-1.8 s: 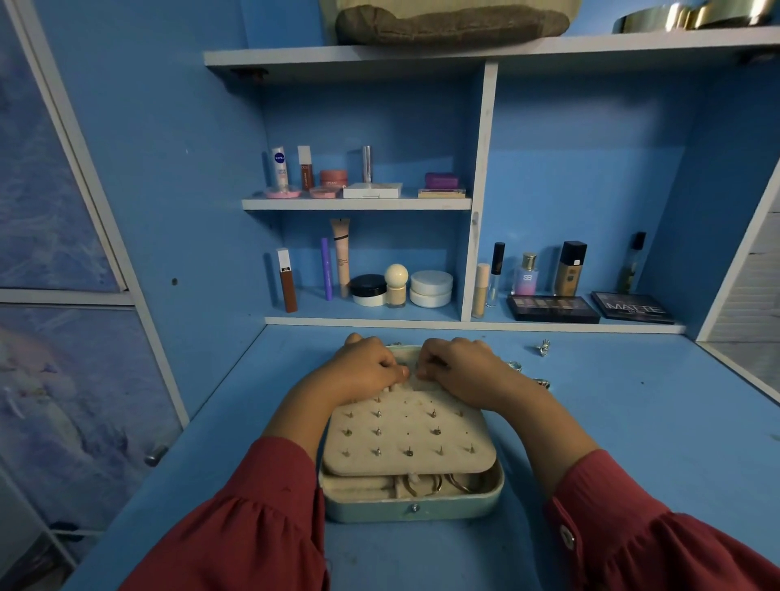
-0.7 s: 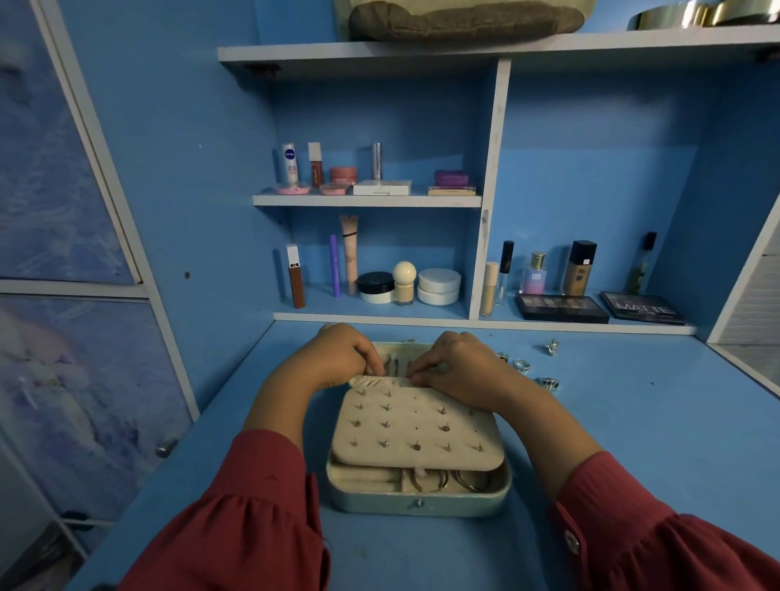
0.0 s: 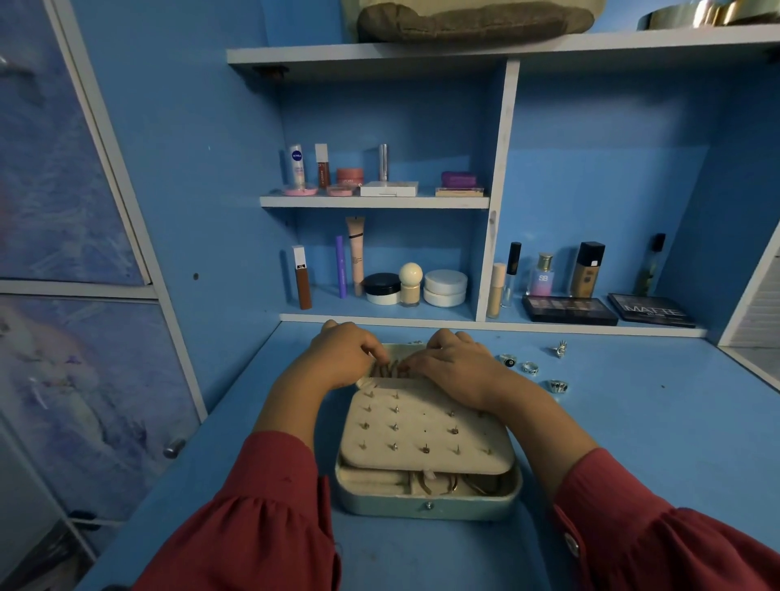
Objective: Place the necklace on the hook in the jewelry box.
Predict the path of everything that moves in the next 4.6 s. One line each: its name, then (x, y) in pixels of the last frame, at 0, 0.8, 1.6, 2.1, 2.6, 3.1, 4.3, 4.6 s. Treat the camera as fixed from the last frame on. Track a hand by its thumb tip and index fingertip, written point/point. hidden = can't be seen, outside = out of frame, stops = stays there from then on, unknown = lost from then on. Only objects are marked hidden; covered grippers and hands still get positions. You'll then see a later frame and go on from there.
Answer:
mint jewelry box with hinged earring panel: (427, 446) (426, 446) (427, 446) (426, 445) (426, 444) (426, 439) (438, 428) (437, 429)
left hand: (357, 356)/(391, 360) (358, 356)/(389, 359) (361, 366)/(395, 377) (395, 367)/(388, 384) (408, 368)/(414, 369) (398, 376)/(403, 379) (359, 359)/(357, 361) (361, 360)/(358, 362)
right hand: (412, 354)/(392, 364) (408, 349)/(395, 358) (412, 353)/(395, 364) (414, 368)/(411, 370) (414, 367)/(412, 367) (458, 385)/(457, 384) (493, 366)/(502, 378) (508, 379)/(511, 383)

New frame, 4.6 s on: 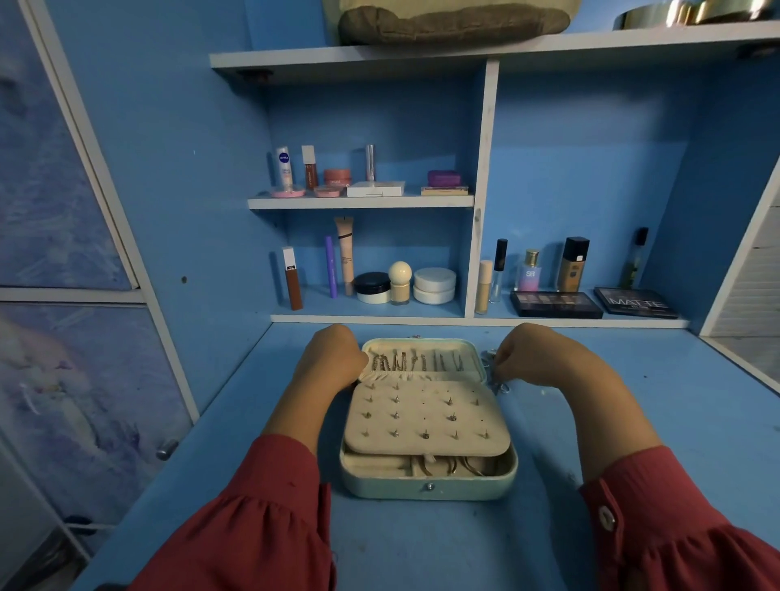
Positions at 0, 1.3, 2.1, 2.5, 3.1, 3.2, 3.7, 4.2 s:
left hand: (351, 358)/(348, 360) (351, 378)/(360, 367) (350, 408)/(365, 384) (356, 403)/(368, 383) (342, 405)/(368, 383) (356, 404)/(370, 382) (356, 372)/(365, 365) (400, 359)/(401, 363)
right hand: (495, 373)/(498, 377) (484, 372)/(466, 364) (489, 396)/(471, 378) (479, 379)/(469, 378) (492, 395)/(471, 380) (493, 395)/(472, 381) (475, 369)/(464, 361) (439, 365)/(431, 367)

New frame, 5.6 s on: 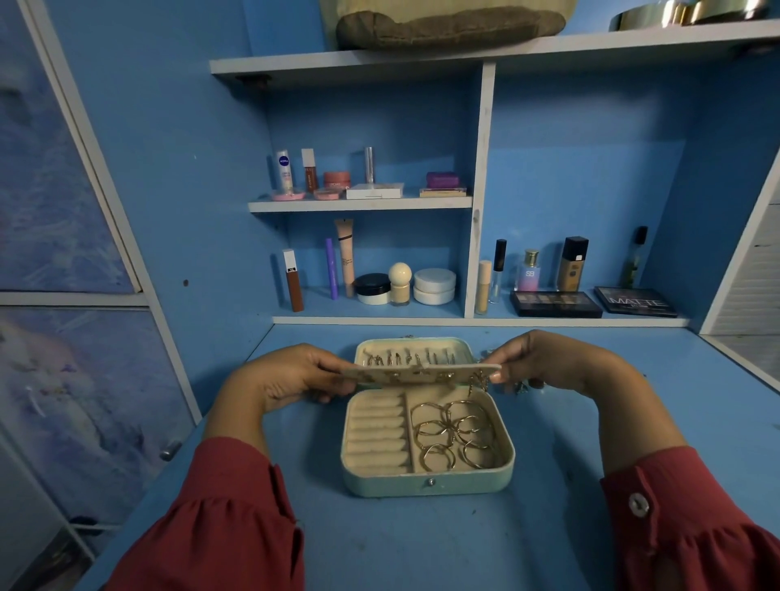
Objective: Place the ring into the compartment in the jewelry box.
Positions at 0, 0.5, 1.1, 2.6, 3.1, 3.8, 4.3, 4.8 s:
mint jewelry box with hinged earring panel: (425, 422) (424, 413) (421, 413) (420, 414) (417, 414) (423, 418) (423, 420) (450, 416)
left hand: (360, 398)/(367, 386) (357, 374)/(359, 373) (368, 356)/(370, 346) (374, 321)/(367, 318) (374, 321)/(371, 314) (362, 335)/(361, 326) (366, 348)/(361, 340) (352, 331)/(360, 330)
right hand: (484, 378)/(478, 378) (483, 360)/(477, 362) (460, 355)/(460, 348) (460, 312)/(462, 317) (467, 311)/(464, 319) (478, 343)/(464, 334) (474, 352)/(465, 346) (493, 326)/(487, 324)

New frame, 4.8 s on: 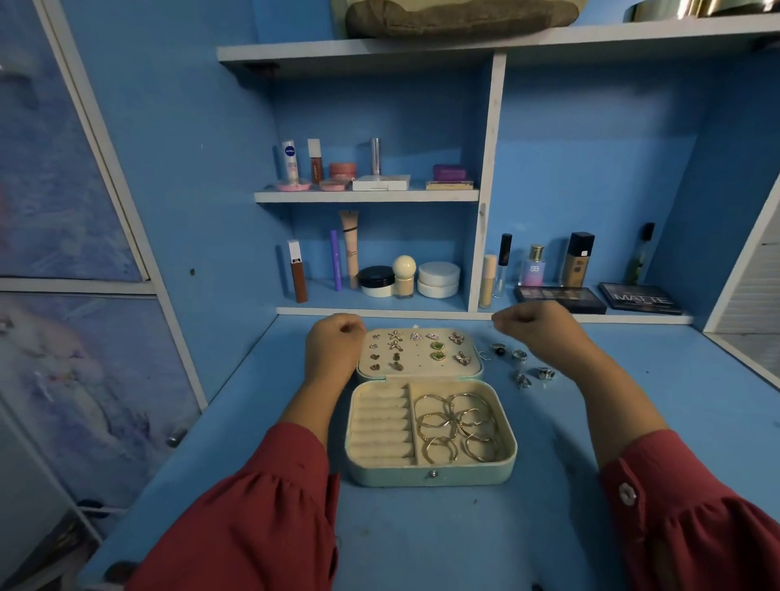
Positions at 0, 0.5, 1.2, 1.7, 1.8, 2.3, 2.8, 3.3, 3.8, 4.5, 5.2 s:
wide dark silver ring: (545, 373) (545, 373) (543, 371) (531, 337) (516, 337) (423, 360) (406, 379) (402, 383) (396, 387) (394, 392) (390, 404)
silver band ring: (519, 355) (519, 355) (481, 344) (450, 335) (443, 333) (378, 382) (374, 392) (377, 390) (373, 394) hidden hidden
left hand: (357, 323)/(364, 322) (451, 313)/(460, 301) (521, 356)/(525, 351) (468, 326)/(468, 332) (442, 324)/(444, 334) (381, 375)/(387, 374) (379, 387)/(385, 382) (380, 395)/(384, 384) (377, 391)/(383, 383) (387, 415)/(392, 407) (387, 415)/(390, 407)
right hand: (497, 320)/(491, 318) (539, 335)/(536, 336) (550, 382)/(542, 372) (527, 339)/(532, 344) (516, 338)/(519, 340) (424, 359)/(420, 354) (406, 376)/(401, 369) (403, 381)/(400, 371) (400, 384)/(390, 366) (398, 393)/(387, 380) (397, 403)/(384, 391)

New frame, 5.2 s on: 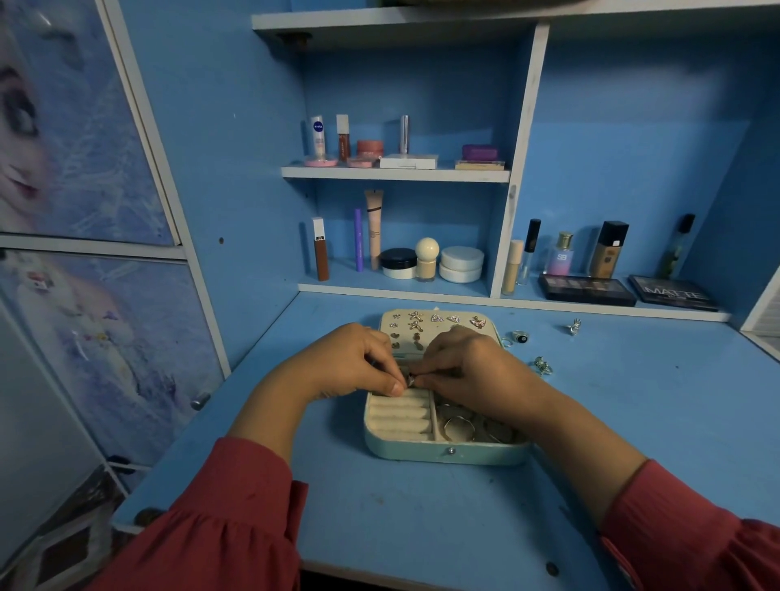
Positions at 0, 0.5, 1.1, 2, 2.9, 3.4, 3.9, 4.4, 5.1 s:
ring with black stone: (519, 338) (519, 338) (520, 337) (520, 336) (465, 336) (427, 336) (388, 382) (386, 386) (392, 391)
silver flower ring: (574, 327) (574, 327) (574, 327) (574, 327) (573, 324) (523, 305) (426, 339) (412, 382) (412, 386)
left hand: (406, 391)/(410, 383) (403, 388)/(406, 386) (405, 373)/(406, 373) (510, 324)/(518, 319) (511, 305)/(507, 311) (429, 319)/(434, 331) (391, 374)/(400, 369) (393, 380)/(398, 372) (397, 392)/(403, 381)
right hand: (416, 380)/(404, 367) (409, 377)/(403, 372) (452, 316)/(448, 318) (573, 332)/(570, 318) (569, 326)/(573, 307) (527, 297)/(523, 293) (431, 342)/(429, 335) (412, 377)/(406, 375) (416, 381)/(410, 380)

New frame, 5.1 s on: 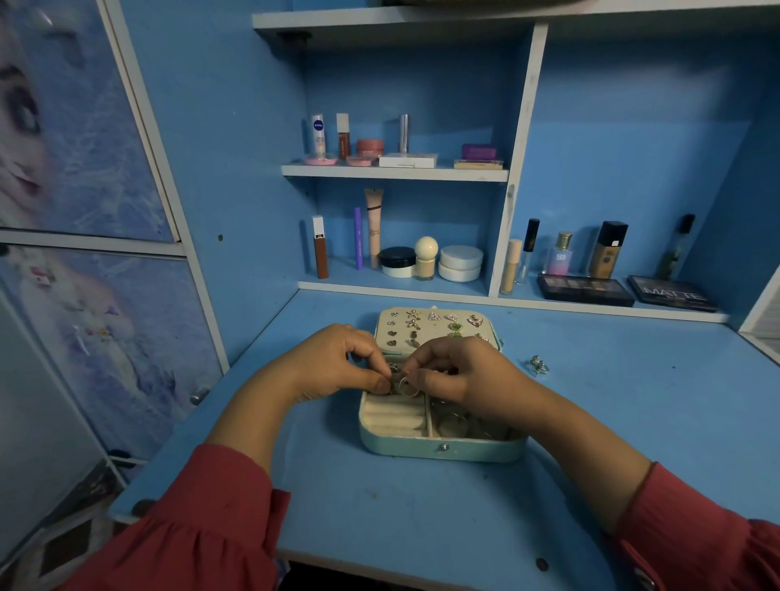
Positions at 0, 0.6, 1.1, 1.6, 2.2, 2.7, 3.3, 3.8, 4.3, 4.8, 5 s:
silver flower ring: (407, 383) (405, 395) (399, 401) (407, 401) stops
thin silver ring: (502, 341) (502, 341) (502, 341) (502, 341) (502, 341) hidden hidden (451, 342) (384, 398) (384, 407) (385, 407)
ornate silver ring: (536, 364) (536, 364) (536, 364) (536, 364) (536, 364) (537, 362) (538, 359) (522, 323) (455, 339) (420, 387) (416, 400)
left hand: (392, 389)/(398, 378) (396, 410)/(403, 401) (394, 411)/(404, 400) (395, 410)/(405, 400) (421, 333)/(423, 334) (505, 326)/(505, 324) (514, 336)/(511, 328) (447, 339)/(453, 332) (383, 399)/(392, 389) (384, 412)/(387, 396) (382, 413)/(387, 398)
right hand: (411, 378)/(405, 378) (406, 393)/(401, 381) (395, 409)/(388, 393) (408, 390)/(407, 389) (511, 316)/(513, 322) (526, 374)/(530, 354) (533, 370)/(526, 353) (530, 319)/(515, 314) (455, 344)/(446, 332) (427, 393)/(413, 377) (420, 405)/(408, 386)

